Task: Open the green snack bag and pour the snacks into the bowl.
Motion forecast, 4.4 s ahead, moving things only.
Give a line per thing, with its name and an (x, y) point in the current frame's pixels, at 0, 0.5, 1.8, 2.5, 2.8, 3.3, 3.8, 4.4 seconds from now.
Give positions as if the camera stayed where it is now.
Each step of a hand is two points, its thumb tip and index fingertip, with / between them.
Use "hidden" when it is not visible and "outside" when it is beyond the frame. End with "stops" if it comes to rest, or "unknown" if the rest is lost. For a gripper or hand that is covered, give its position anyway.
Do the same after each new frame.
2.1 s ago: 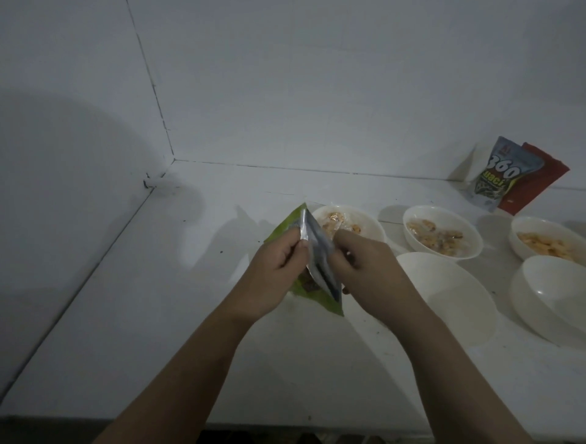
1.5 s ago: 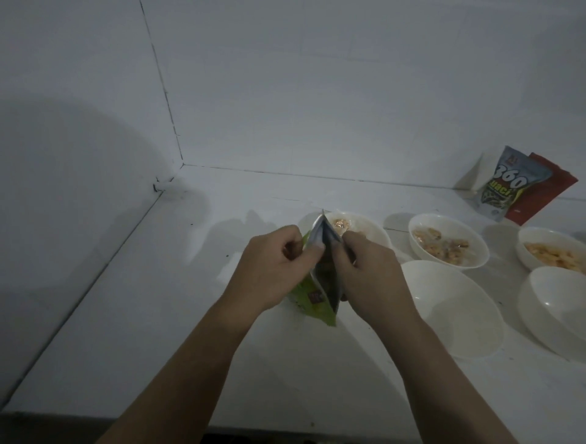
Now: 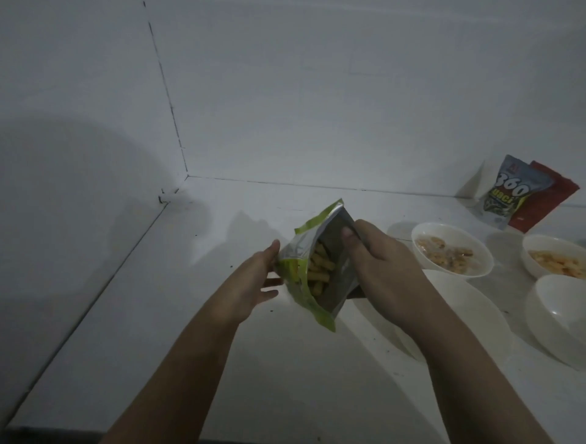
green snack bag: (317, 264) (313, 260) (414, 244) (418, 248) (424, 249) (442, 267) (472, 262) (486, 272)
left hand: (278, 237)/(288, 253) (274, 243)/(295, 246) (359, 198)/(365, 214) (366, 202)/(378, 219) (368, 204)/(380, 221) (429, 215)/(417, 228) (462, 249)/(450, 226) (469, 251)/(463, 233)
right hand: (345, 224)/(338, 247) (348, 270)/(356, 272) (481, 252)/(474, 253) (484, 259)/(476, 256) (489, 257)/(480, 254) (475, 246)/(462, 245) (536, 254)/(534, 233) (536, 254)/(526, 240)

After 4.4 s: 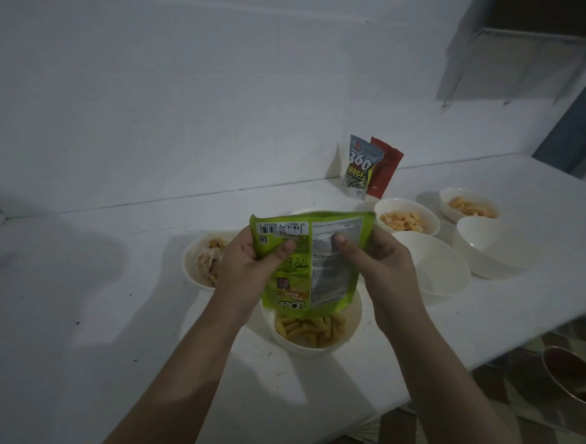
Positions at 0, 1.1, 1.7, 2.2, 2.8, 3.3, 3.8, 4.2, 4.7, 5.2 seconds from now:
green snack bag: (310, 262) (314, 252) (286, 258) (257, 218) (538, 186) outside outside outside outside outside
left hand: (293, 245)/(289, 228) (289, 273)/(290, 251) (249, 213)/(258, 210) (197, 209)/(206, 197) (452, 205)/(459, 204) outside outside outside outside outside
right hand: (339, 236)/(336, 222) (341, 225)/(343, 215) (295, 246)/(294, 230) (308, 248)/(304, 236) (574, 236)/(573, 227) outside outside outside outside outside

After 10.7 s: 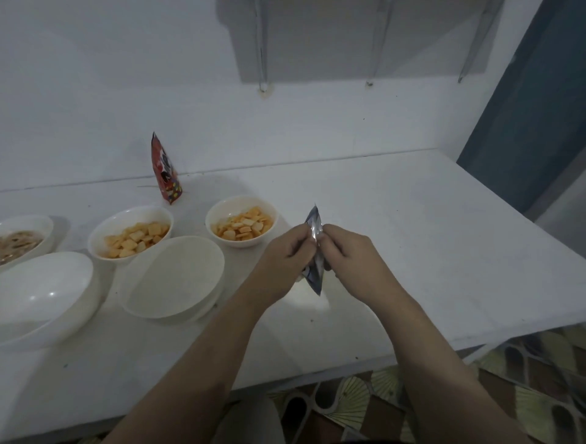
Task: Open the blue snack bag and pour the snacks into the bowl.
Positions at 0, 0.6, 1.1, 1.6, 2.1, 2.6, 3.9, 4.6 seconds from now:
blue 360 kuaci snack bag: (314, 256) (310, 259) (310, 258) (314, 244) (324, 249) (330, 247) (64, 204) outside
left hand: (309, 241)/(318, 253) (310, 223)/(304, 243) (306, 225)/(308, 242) (296, 216)/(295, 234) (320, 213)/(311, 235) (318, 255)/(311, 228) (34, 211)/(67, 206) outside
right hand: (323, 236)/(329, 254) (317, 234)/(323, 250) (314, 217)/(322, 240) (335, 229)/(345, 239) (342, 226)/(352, 244) (354, 226)/(364, 243) (93, 175)/(106, 209) outside

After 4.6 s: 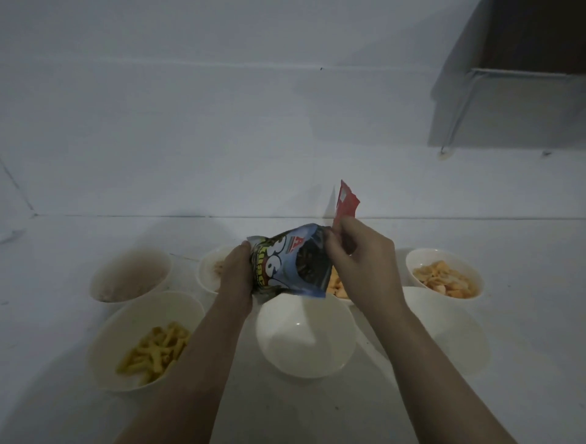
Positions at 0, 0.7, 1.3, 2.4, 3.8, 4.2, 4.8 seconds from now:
blue 360 kuaci snack bag: (288, 263) (262, 269) (257, 267) (256, 280) (259, 283) stops
left hand: (248, 243)/(264, 248) (209, 230)/(220, 247) (202, 224)/(210, 242) (205, 232)/(210, 254) (209, 230)/(212, 251) stops
right hand: (329, 231)/(338, 249) (308, 247)/(305, 255) (309, 249)/(306, 255) (307, 270)/(302, 277) (311, 277)/(306, 288) (313, 277)/(309, 286) (316, 276)/(310, 282)

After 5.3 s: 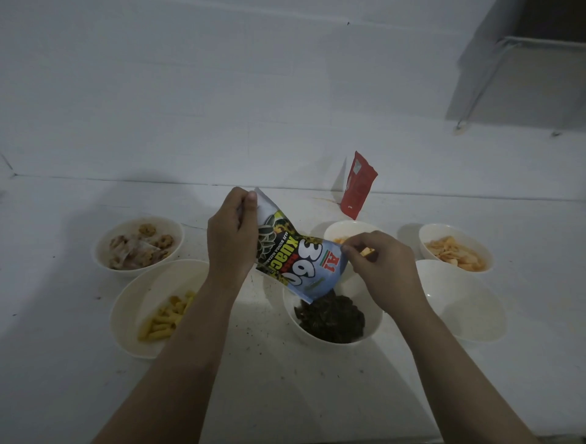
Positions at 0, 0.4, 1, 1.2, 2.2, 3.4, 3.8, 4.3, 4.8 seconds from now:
blue 360 kuaci snack bag: (296, 253) (296, 252) (294, 254) (293, 255) (341, 252) (347, 253) (351, 245) (349, 253) (337, 245)
left hand: (250, 192)/(252, 214) (250, 191)/(252, 212) (254, 195)/(254, 215) (259, 199)/(258, 220) (325, 216)/(332, 211) (338, 242)/(339, 232) (328, 261)/(332, 253) (335, 218)/(342, 211) (317, 191)/(327, 192)
right hand: (350, 246)/(345, 250) (349, 247)/(348, 251) (327, 245)/(318, 238) (320, 237)/(310, 235) (392, 231)/(376, 214) (374, 219)/(373, 212) (384, 209)/(385, 202) (375, 220)/(374, 212) (331, 273)/(334, 261)

